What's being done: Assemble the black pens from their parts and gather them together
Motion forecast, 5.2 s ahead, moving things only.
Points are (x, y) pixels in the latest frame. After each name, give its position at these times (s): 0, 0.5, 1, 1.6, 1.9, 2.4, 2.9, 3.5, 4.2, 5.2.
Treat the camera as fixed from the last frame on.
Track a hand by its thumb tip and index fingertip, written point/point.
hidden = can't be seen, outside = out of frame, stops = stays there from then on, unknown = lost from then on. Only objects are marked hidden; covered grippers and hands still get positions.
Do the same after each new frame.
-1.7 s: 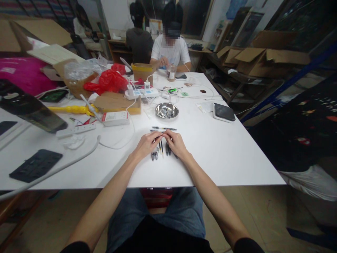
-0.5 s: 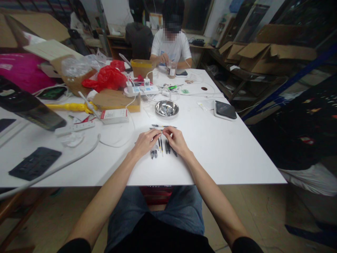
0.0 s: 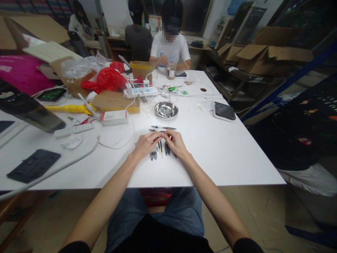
dark grey pen end piece: (175, 155) (175, 155) (175, 155) (175, 155) (175, 155) (175, 155) (175, 155) (174, 150) (181, 136) (183, 126)
right hand: (162, 134)/(163, 138) (162, 134)/(163, 140) (170, 141)/(168, 136) (172, 164)/(169, 139) (173, 163)/(168, 142) (175, 162)/(168, 141) (175, 162)/(167, 142) (173, 160)/(167, 144) (184, 136)/(177, 136) (189, 117)/(181, 128)

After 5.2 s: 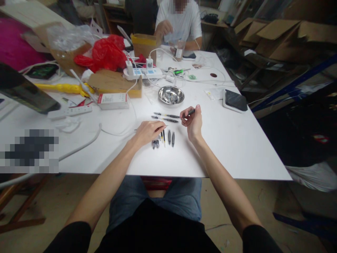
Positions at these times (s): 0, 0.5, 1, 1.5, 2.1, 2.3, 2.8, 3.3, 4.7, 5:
dark grey pen end piece: (190, 113) (179, 122) (178, 117) (176, 119) (176, 118) (176, 118) (177, 118) (174, 121) (172, 124) (173, 124)
left hand: (165, 127)/(164, 130) (165, 127)/(164, 130) (165, 127)/(164, 130) (164, 127)/(165, 130) (165, 128)/(165, 130) (165, 128)/(166, 129) (165, 127)/(165, 129) (164, 125)/(165, 126) (162, 126)/(169, 113) (160, 126)/(166, 109)
right hand: (198, 103)/(187, 116) (184, 110)/(177, 123) (172, 118)/(172, 120) (169, 124)/(169, 123) (167, 123)/(169, 122) (168, 122)/(170, 120) (169, 121)/(171, 119) (175, 116)/(169, 121) (166, 126)/(165, 123) (167, 126)/(166, 123)

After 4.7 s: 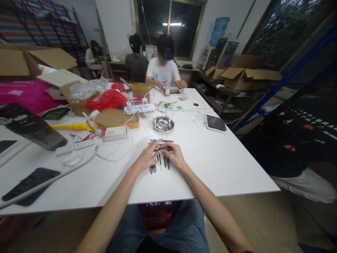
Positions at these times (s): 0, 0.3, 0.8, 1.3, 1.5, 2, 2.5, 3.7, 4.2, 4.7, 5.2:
clear pen barrel with black end: (157, 150) (158, 150) (159, 150) (159, 151) (158, 145) (160, 142) (163, 140) (163, 142) (162, 141) (160, 144) (160, 146)
dark grey pen end piece: (166, 148) (167, 148) (167, 148) (166, 150) (170, 146) (173, 144) (177, 142) (176, 143) (176, 143) (173, 145) (172, 146)
left hand: (158, 151)/(163, 140) (156, 151)/(160, 137) (158, 153)/(162, 138) (158, 152)/(163, 137) (157, 148)/(157, 134) (150, 145)/(153, 141) (148, 153)/(158, 142) (150, 156)/(161, 142) (151, 152)/(160, 145) (158, 146)/(159, 145) (160, 149)/(160, 148)
right hand: (161, 150)/(160, 148) (162, 150)/(161, 148) (162, 150)/(160, 147) (159, 152)/(159, 150) (164, 147)/(164, 146) (168, 144)/(169, 143) (171, 141)/(172, 141) (170, 142)/(171, 141) (169, 142)/(171, 142) (166, 146)/(167, 145) (165, 145)/(167, 149)

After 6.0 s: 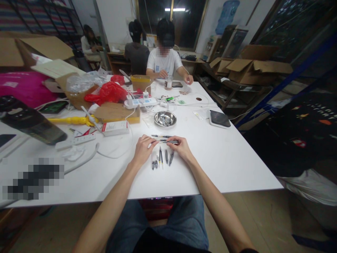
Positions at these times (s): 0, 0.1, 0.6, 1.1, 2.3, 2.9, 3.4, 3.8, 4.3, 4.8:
dark grey pen end piece: (173, 142) (174, 142) (172, 143) (168, 144) (167, 142) (167, 142) (166, 143) (166, 143) (166, 144) (169, 144)
right hand: (167, 143)/(167, 141) (167, 143)/(167, 142) (167, 142)/(166, 144) (167, 142)/(169, 150) (167, 141)/(169, 149) (167, 142)/(167, 145) (168, 142)/(168, 147) (166, 142)/(166, 146) (166, 142)/(167, 149) (166, 144)/(166, 144)

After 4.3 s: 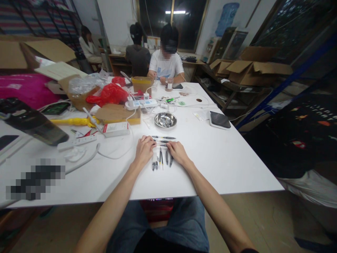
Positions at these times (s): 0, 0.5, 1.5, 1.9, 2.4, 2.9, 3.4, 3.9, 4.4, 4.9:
clear pen barrel with black end: (153, 164) (153, 164) (153, 164) (149, 154) (149, 154) (149, 155) (158, 142) (159, 144) (159, 146) (157, 145)
thin black ink refill: (162, 159) (162, 159) (162, 159) (162, 159) (162, 159) (162, 154) (170, 132) (170, 133) (169, 134) (165, 139)
left hand: (155, 144)/(157, 146) (155, 144)/(157, 144) (153, 155)/(150, 160) (151, 152)/(151, 152) (152, 152)/(152, 154) (151, 154)/(151, 154) (159, 143)/(161, 142) (161, 145)/(164, 143) (161, 146)/(165, 145) (161, 145)/(163, 142)
right hand: (166, 143)/(167, 150) (166, 145)/(167, 145) (164, 176)/(158, 143) (162, 172)/(158, 144) (161, 173)/(156, 144) (162, 167)/(160, 140) (164, 139)/(179, 121) (164, 141)/(178, 123) (164, 143)/(177, 123) (172, 139)/(172, 131)

